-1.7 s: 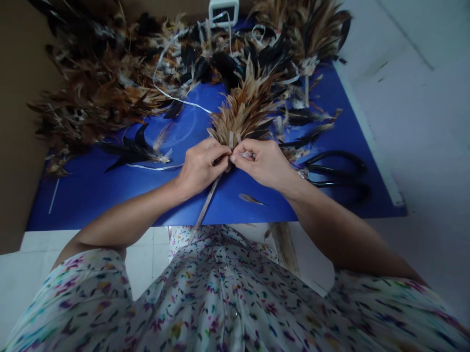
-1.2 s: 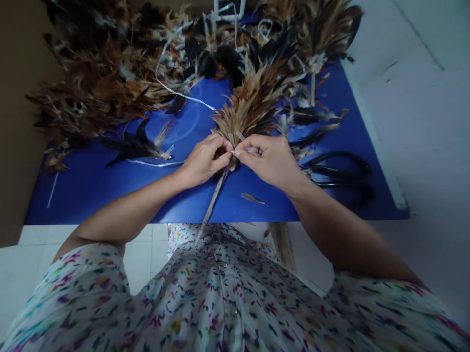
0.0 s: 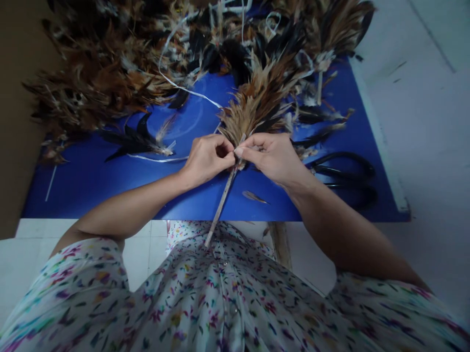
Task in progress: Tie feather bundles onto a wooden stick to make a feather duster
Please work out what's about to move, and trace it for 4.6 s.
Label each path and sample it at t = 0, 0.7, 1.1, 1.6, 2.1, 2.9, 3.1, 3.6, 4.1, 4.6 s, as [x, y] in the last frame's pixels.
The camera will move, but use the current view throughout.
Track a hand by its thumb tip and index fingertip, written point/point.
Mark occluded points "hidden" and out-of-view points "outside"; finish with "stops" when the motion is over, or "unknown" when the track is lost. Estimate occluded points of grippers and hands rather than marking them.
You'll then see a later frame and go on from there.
brown feather duster with black tip: [255, 101] [257, 102] [262, 104] [273, 94] [271, 30] hidden hidden hidden hidden hidden
large black-handled scissors: [332, 178] [332, 178] [332, 178] [332, 178] [332, 178] [322, 178] [319, 178] [326, 154] [266, 65] [277, 66]
left hand: [234, 155]/[231, 156] [228, 158]/[226, 160] [225, 155]/[229, 151] [238, 149]/[224, 158] [228, 134]/[206, 140] [162, 79]/[141, 79] [139, 42]/[133, 61] unknown
right hand: [237, 151]/[238, 156] [252, 155]/[250, 157] [255, 157]/[250, 160] [259, 152]/[250, 155] [300, 161]/[290, 154] unknown

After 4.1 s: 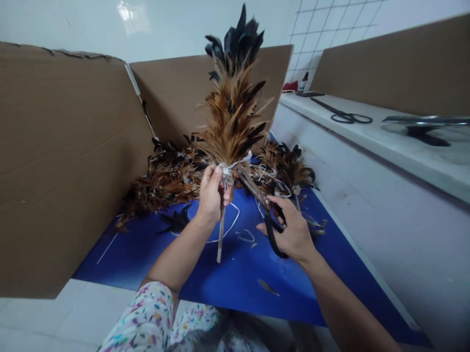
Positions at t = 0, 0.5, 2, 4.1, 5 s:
brown feather duster with black tip: [231, 112] [243, 119] [269, 129] [253, 136] [251, 140]
brown feather duster with black tip: [294, 168] [294, 168] [294, 168] hidden [278, 138]
large black-handled scissors: [266, 210] [270, 212] [277, 218] [284, 267] [284, 267]
left hand: [223, 165]/[220, 174] [232, 167]/[227, 178] [247, 178]/[240, 185] [249, 181]/[237, 174] [253, 193]/[245, 190]
right hand: [260, 222]/[267, 198] [264, 222]/[272, 201] [262, 227]/[274, 207] unknown

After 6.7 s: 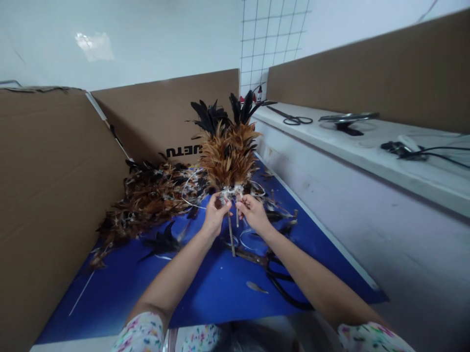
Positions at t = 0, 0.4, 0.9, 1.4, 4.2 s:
brown feather duster with black tip: [217, 156] [227, 153] [242, 152] [261, 156] [280, 172]
brown feather duster with black tip: [242, 149] [259, 146] [268, 150] [275, 163] hidden
left hand: [234, 203]/[225, 196] [234, 201]/[224, 194] [243, 194]/[236, 182] [267, 184]/[260, 174] [237, 181]/[237, 184]
right hand: [236, 203]/[239, 206] [250, 196]/[254, 200] [262, 195]/[268, 197] [272, 191]/[271, 192] [288, 197]/[284, 191]

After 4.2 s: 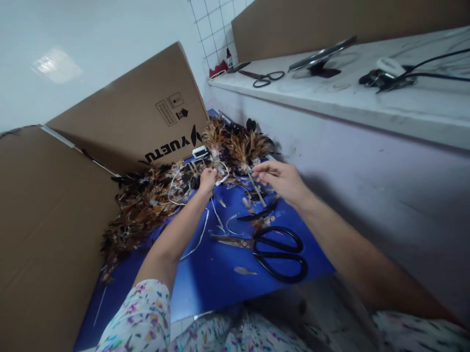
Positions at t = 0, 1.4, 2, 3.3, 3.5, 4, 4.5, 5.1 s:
dark mottled feather duster: [214, 139] [213, 88] [220, 98] [224, 147] [220, 149] [220, 149] [220, 149] hidden
long white string: [170, 198] [170, 198] [170, 198] [170, 198] [170, 198] [148, 199] [142, 204] [142, 211]
left hand: [215, 170]/[216, 173] [201, 195]/[199, 196] [221, 192]/[216, 183] [206, 220]/[205, 212] [213, 226]/[214, 209] [190, 220]/[194, 207] [171, 241]/[176, 229] [133, 268]/[131, 256]
right hand: [258, 176]/[253, 171] [209, 162]/[209, 156] [214, 162]/[212, 155] [228, 166]/[231, 160] [212, 172]/[213, 167] [179, 192]/[186, 183] [204, 168]/[210, 162] [186, 192]/[189, 188]

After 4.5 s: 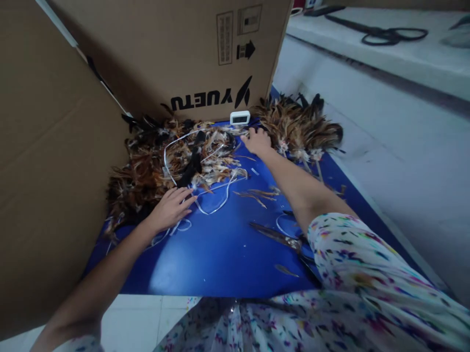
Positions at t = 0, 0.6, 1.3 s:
long white string: [165, 159] [168, 169] [168, 169]
left hand: [190, 211]/[197, 199] [144, 228]/[141, 214] [136, 210]/[127, 203]
right hand: [243, 137]/[250, 132] [215, 160]/[217, 157] [240, 156]/[236, 158]

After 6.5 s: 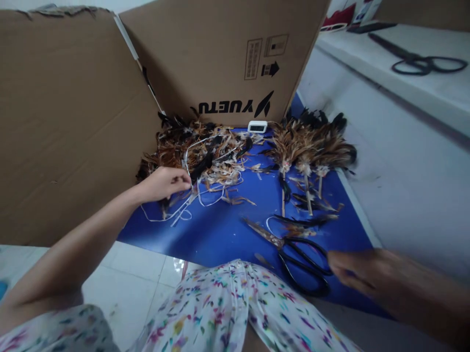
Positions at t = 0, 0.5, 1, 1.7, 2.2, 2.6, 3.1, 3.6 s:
small thin brown feather: [243, 200] [243, 200] [243, 200] [253, 200] [255, 209] [250, 197] [250, 207] [249, 214]
left hand: [191, 174]/[192, 172] [212, 166]/[207, 157] [237, 188]/[238, 187] [250, 199]/[249, 200] [250, 210]/[251, 211] [239, 202]/[242, 201] [247, 210]/[245, 210] [253, 214]/[247, 216]

